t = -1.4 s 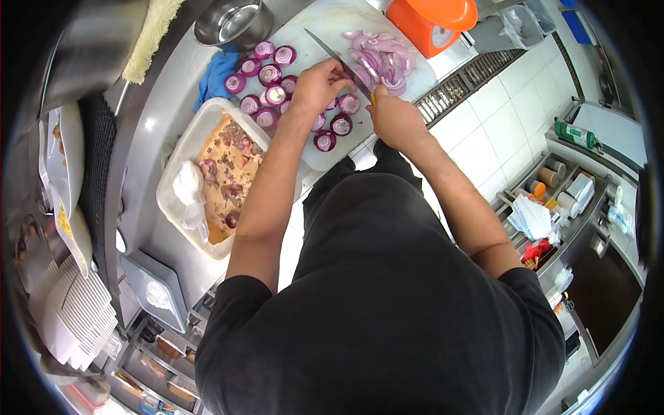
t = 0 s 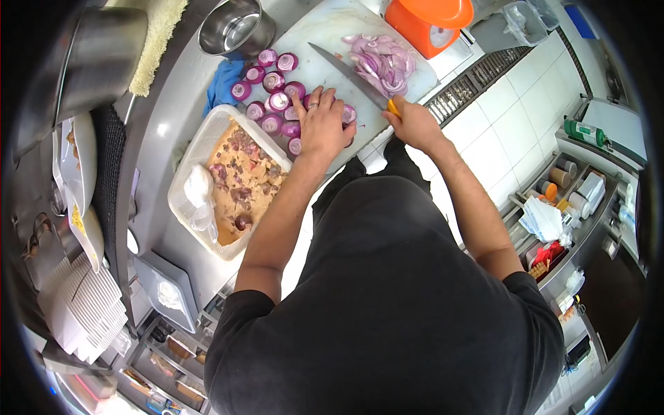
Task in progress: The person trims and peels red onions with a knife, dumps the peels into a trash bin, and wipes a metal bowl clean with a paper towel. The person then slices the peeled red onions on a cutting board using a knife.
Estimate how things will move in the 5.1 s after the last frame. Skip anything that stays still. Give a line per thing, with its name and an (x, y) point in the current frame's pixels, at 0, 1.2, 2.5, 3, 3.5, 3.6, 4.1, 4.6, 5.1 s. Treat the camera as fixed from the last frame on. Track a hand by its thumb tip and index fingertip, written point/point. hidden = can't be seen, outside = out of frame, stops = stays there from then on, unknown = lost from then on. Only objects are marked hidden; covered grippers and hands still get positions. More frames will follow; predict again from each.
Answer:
yellow-handled kitchen knife: (359, 80) (340, 77) (339, 71) (341, 74) (339, 74) (337, 71) (351, 76) (353, 80) (344, 74)
peeled red onion: (347, 113) (345, 88) (347, 88) (347, 87) (344, 88) (344, 88) (344, 84) (348, 84) (350, 86)
left hand: (349, 122)/(341, 103) (351, 95)/(340, 83) (345, 93)/(340, 81) (346, 95)/(340, 84) (346, 94)/(339, 83) (345, 94)/(339, 82) (351, 89)/(339, 76) (348, 90)/(341, 80) (346, 89)/(342, 83)
right hand: (386, 115)/(396, 107) (371, 115)/(382, 108) (369, 110)/(380, 103) (367, 113)/(379, 103) (366, 113)/(377, 104) (365, 112)/(376, 103) (376, 112)/(388, 104) (378, 117)/(391, 107) (370, 114)/(382, 106)

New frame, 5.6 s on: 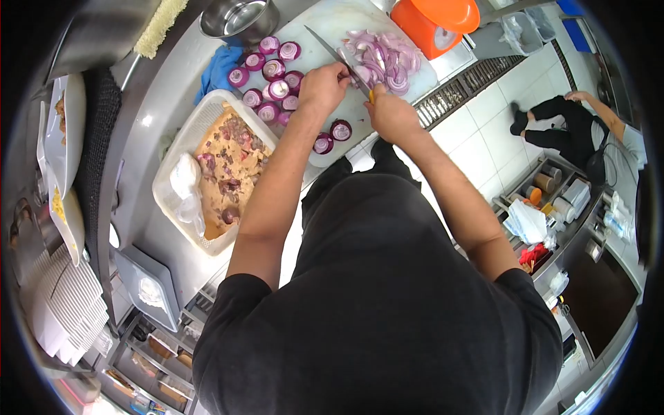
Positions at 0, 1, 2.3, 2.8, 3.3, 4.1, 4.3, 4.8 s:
yellow-handled kitchen knife: (345, 64) (386, 52) (366, 73) (352, 65) (348, 63) (346, 64) (347, 68) (358, 69)
peeled red onion: (351, 79) (372, 74) hidden hidden hidden hidden hidden hidden
left hand: (347, 82)/(344, 76) (374, 79)/(365, 62) (358, 87)/(347, 66) (355, 91)/(348, 76) (357, 92)/(348, 79) (355, 90)/(347, 79) (353, 91)/(345, 81) (356, 84)/(348, 67)
right hand: (369, 107)/(382, 99) (398, 99)/(414, 98) (388, 109)/(398, 101) (378, 105)/(390, 101) (374, 103)/(384, 97) (373, 106)/(384, 99) (371, 109)/(382, 102) (382, 105)/(392, 97)

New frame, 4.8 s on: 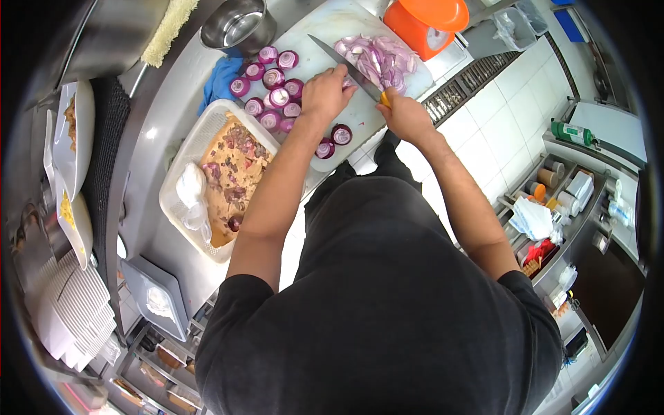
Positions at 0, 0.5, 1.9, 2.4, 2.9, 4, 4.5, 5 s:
yellow-handled kitchen knife: (355, 74) (356, 74) (345, 71) (344, 68) (355, 85) (335, 72) (341, 74) (342, 74)
peeled red onion: hidden hidden hidden hidden (329, 102) (346, 87) stops
left hand: (354, 89)/(345, 73) (354, 92)/(347, 80) (352, 92)/(348, 86) (354, 91)/(349, 84) (323, 112)/(327, 95) (350, 98)/(339, 83) (352, 101)/(341, 83) (347, 98)/(340, 86)
right hand: (380, 107)/(390, 99) (378, 111)/(391, 102) (370, 113)/(381, 105) (368, 107)/(381, 100) (376, 119)/(390, 115) (365, 112)/(374, 105) (370, 109)/(381, 101) (371, 112)/(381, 103)

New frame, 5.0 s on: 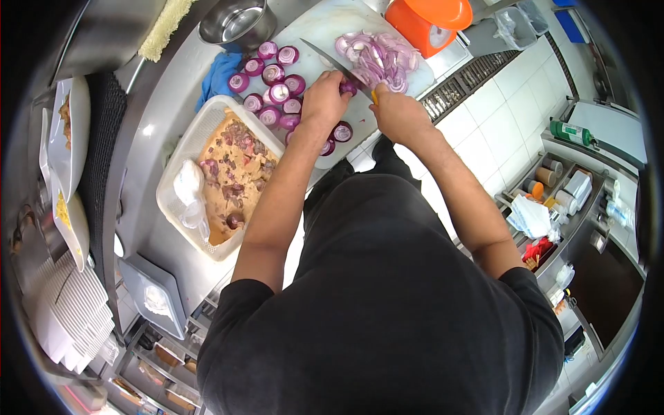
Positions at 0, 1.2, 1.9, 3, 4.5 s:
yellow-handled kitchen knife: (343, 71) (338, 70) (342, 67) (346, 76) (367, 68)
peeled red onion: hidden hidden (312, 98) hidden (324, 63)
left hand: (348, 95)/(341, 83) (348, 94)/(341, 84) (358, 100)/(344, 80) (352, 96)/(347, 90) (339, 69)/(322, 55)

